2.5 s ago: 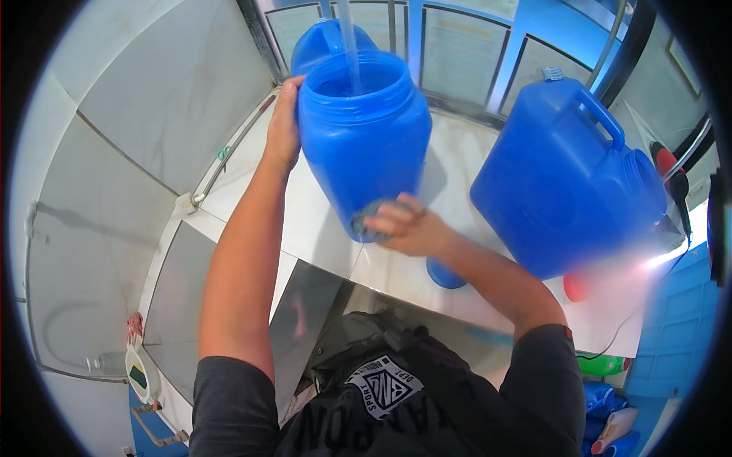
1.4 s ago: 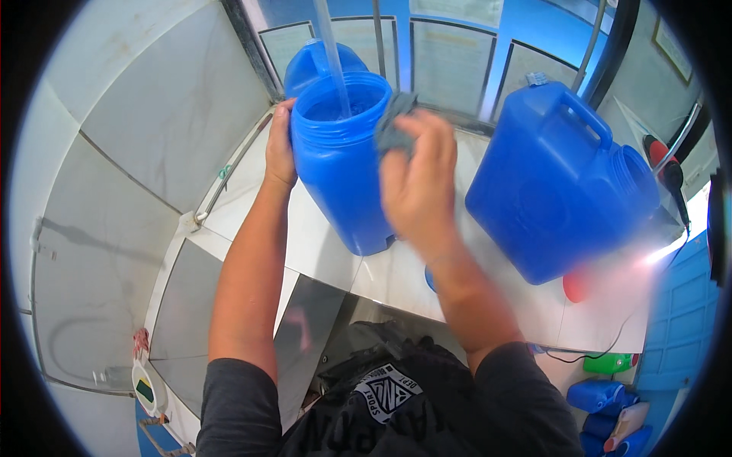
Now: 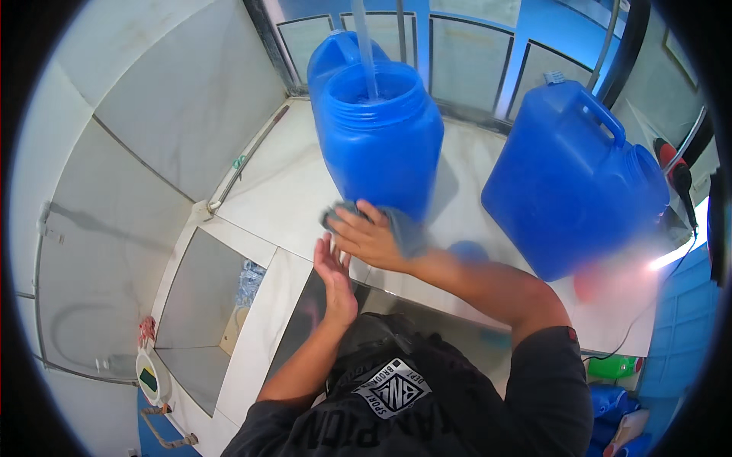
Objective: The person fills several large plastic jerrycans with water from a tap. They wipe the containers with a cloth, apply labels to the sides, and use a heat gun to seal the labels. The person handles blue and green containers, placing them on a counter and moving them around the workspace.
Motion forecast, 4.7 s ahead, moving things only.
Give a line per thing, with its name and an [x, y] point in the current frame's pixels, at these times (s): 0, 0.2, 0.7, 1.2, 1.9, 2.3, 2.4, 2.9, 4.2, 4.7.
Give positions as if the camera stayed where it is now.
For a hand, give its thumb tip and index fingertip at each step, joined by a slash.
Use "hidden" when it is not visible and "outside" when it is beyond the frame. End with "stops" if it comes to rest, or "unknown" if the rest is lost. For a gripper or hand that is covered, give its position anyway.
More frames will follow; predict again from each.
grey cloth: [372, 225] [338, 187] [302, 131] [362, 232] [353, 233] [303, 101] [312, 185] [434, 261] [429, 120] [466, 194]
round blue lid: [467, 255] [467, 255] [467, 255] [467, 255] [467, 255] [467, 255] [467, 255] [467, 255] [424, 251] [268, 182]
left hand: [331, 271]/[319, 235] [326, 243]/[307, 195] [302, 95]/[308, 94] [335, 210]/[332, 198] [336, 202]/[332, 194] [294, 113]/[310, 104] [300, 125]/[309, 116] [428, 279]/[418, 252] [421, 295]/[408, 228] [274, 301]/[262, 143]
right hand: [350, 244]/[334, 230] [338, 233]/[309, 208] [497, 232]/[490, 213] [421, 137]/[417, 124] [419, 124]/[416, 118] [461, 215]/[454, 208] [456, 238]/[449, 232] [449, 262]/[425, 260] [424, 120]/[420, 111] [431, 153]/[425, 134]

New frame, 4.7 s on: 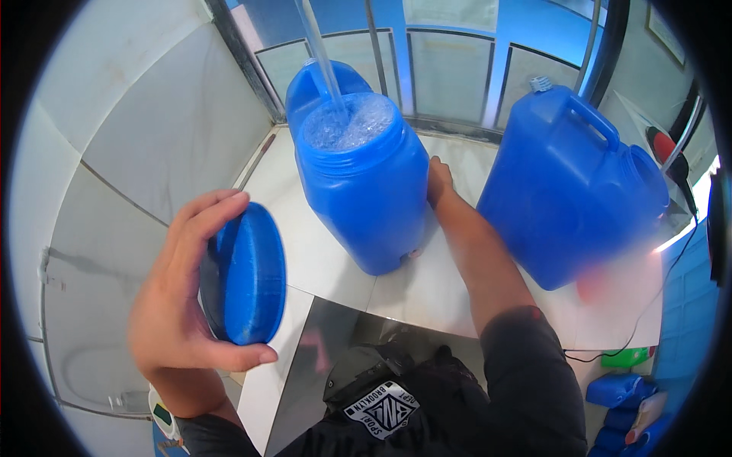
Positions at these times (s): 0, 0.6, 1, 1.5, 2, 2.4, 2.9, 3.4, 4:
grey cloth: [459, 219] [504, 317] hidden [683, 169] [693, 185] [693, 185] hidden hidden hidden
round blue lid: [245, 274] [347, 110] [375, 116] [334, 116] [333, 112] [351, 119] stops
white printed seal band: hidden hidden hidden hidden hidden hidden hidden [569, 296] [421, 290]
white printed seal band: hidden hidden hidden hidden hidden hidden hidden [569, 296] [442, 288]
left hand: [273, 359]/[239, 209] [360, 153]/[360, 77] [374, 139]/[367, 81] [348, 122]/[318, 85] [338, 113]/[301, 94] [362, 103]/[297, 94] [303, 121]/[270, 158] [418, 324]/[413, 291] [440, 276]/[440, 271]
right hand: [421, 174]/[413, 154] [511, 309]/[514, 297] unknown

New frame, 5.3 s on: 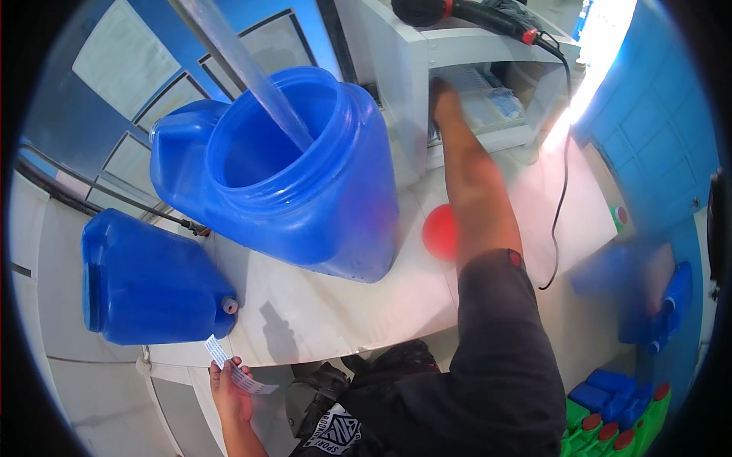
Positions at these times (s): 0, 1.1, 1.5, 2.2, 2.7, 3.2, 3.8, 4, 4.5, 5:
white printed seal band: [238, 370] [231, 350] [116, 352] [93, 315] [99, 316] [106, 305] [104, 302] [106, 305] [106, 297] [107, 304]
red and black heat gun: [457, 10] [457, 10] [457, 10] [457, 10] [457, 10] [457, 10] [457, 10] [445, 3] outside [632, 441]
left hand: [226, 361]/[225, 356] [219, 354]/[204, 344] [117, 380]/[101, 342] [90, 336]/[85, 323] [101, 322]/[89, 315] [101, 316]/[73, 282] [96, 315]/[87, 248] [104, 318]/[94, 256] [108, 332]/[89, 248] [104, 336]/[91, 245]
right hand: [424, 92]/[433, 87] [225, 350]/[229, 343] [96, 354]/[111, 336] [95, 302]/[94, 283] [101, 312]/[90, 291] [104, 318]/[98, 250] outside [472, 17]/[490, 2] [494, 8]/outside [553, 449]/[592, 366]

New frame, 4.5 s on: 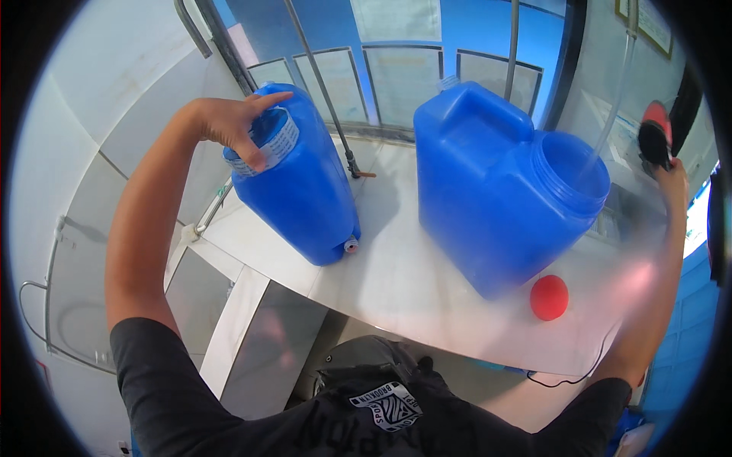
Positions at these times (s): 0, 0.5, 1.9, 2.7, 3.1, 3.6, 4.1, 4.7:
red and black heat gun: [657, 137] [662, 398] [396, 276] [376, 276] [394, 278] [376, 282] [397, 281] [376, 274]
left hand: [256, 176]/[284, 99] [244, 176]/[294, 99] [275, 123]/[276, 106] [278, 96]/[286, 87] [276, 98]/[282, 91] [278, 103]/[290, 92] [255, 111]/[265, 103] [265, 106]/[283, 88]
right hand: [656, 164]/[669, 160] [616, 414]/[641, 368] [355, 319]/[381, 281] [347, 322]/[360, 287] [347, 323]/[358, 287] [346, 326]/[359, 290] [347, 326]/[358, 295] [340, 323]/[347, 288]

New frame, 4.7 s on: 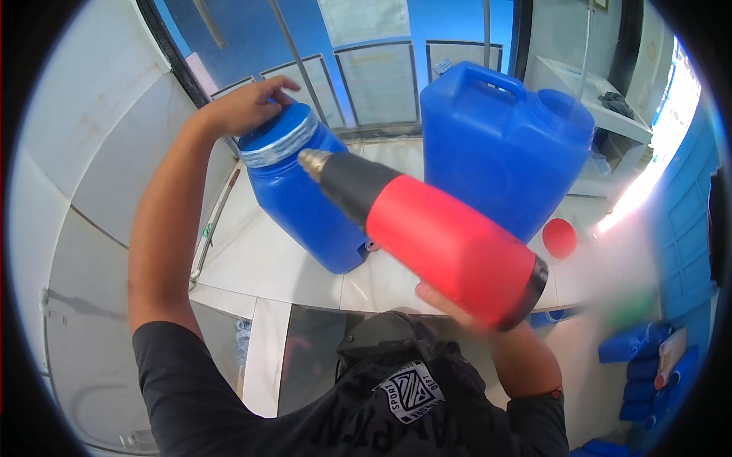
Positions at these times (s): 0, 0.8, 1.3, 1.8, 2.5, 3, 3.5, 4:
blue jerrycan with white spigot: [300, 200] [300, 200] [300, 200] [300, 200] [287, 194] [292, 276] [411, 365] [498, 369]
round blue lid: [276, 128] [276, 128] [276, 128] [276, 128] [242, 141] [234, 240] [437, 362] [522, 367]
white printed seal band: [280, 147] [280, 147] [280, 147] [280, 147] [244, 147] [241, 246] [415, 368] [507, 372]
red and black heat gun: [439, 242] [692, 240] [606, 81] [583, 86] stops
left hand: [273, 108]/[286, 89] [311, 134]/[304, 107] [303, 106]/[301, 123] [319, 152]/[291, 114] [252, 103]/[252, 113] [237, 212]/[241, 208] [420, 386]/[413, 374] [512, 375]/[506, 364]
right hand: [430, 295]/[431, 255] [680, 270]/[669, 235] [609, 103]/[615, 96] [620, 102]/[627, 94] [610, 301]/[618, 292] [469, 357]/[483, 303] [561, 396]/[566, 385] outside

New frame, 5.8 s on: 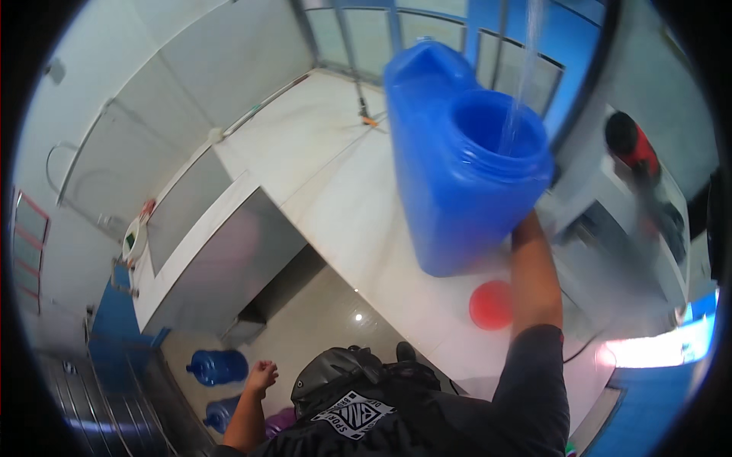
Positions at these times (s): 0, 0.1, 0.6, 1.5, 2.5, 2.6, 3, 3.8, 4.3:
left hand: [278, 364]/[275, 362] [277, 396]/[273, 396] [299, 440]/[295, 439] outside outside outside outside outside outside
right hand: [487, 177]/[487, 168] [494, 180]/[495, 172] [560, 207]/[563, 206] [266, 407]/[262, 404] [310, 429]/[309, 420] [317, 423]/[317, 415] [341, 378]/[341, 372] [360, 377]/[365, 377] [381, 387]/[385, 380]

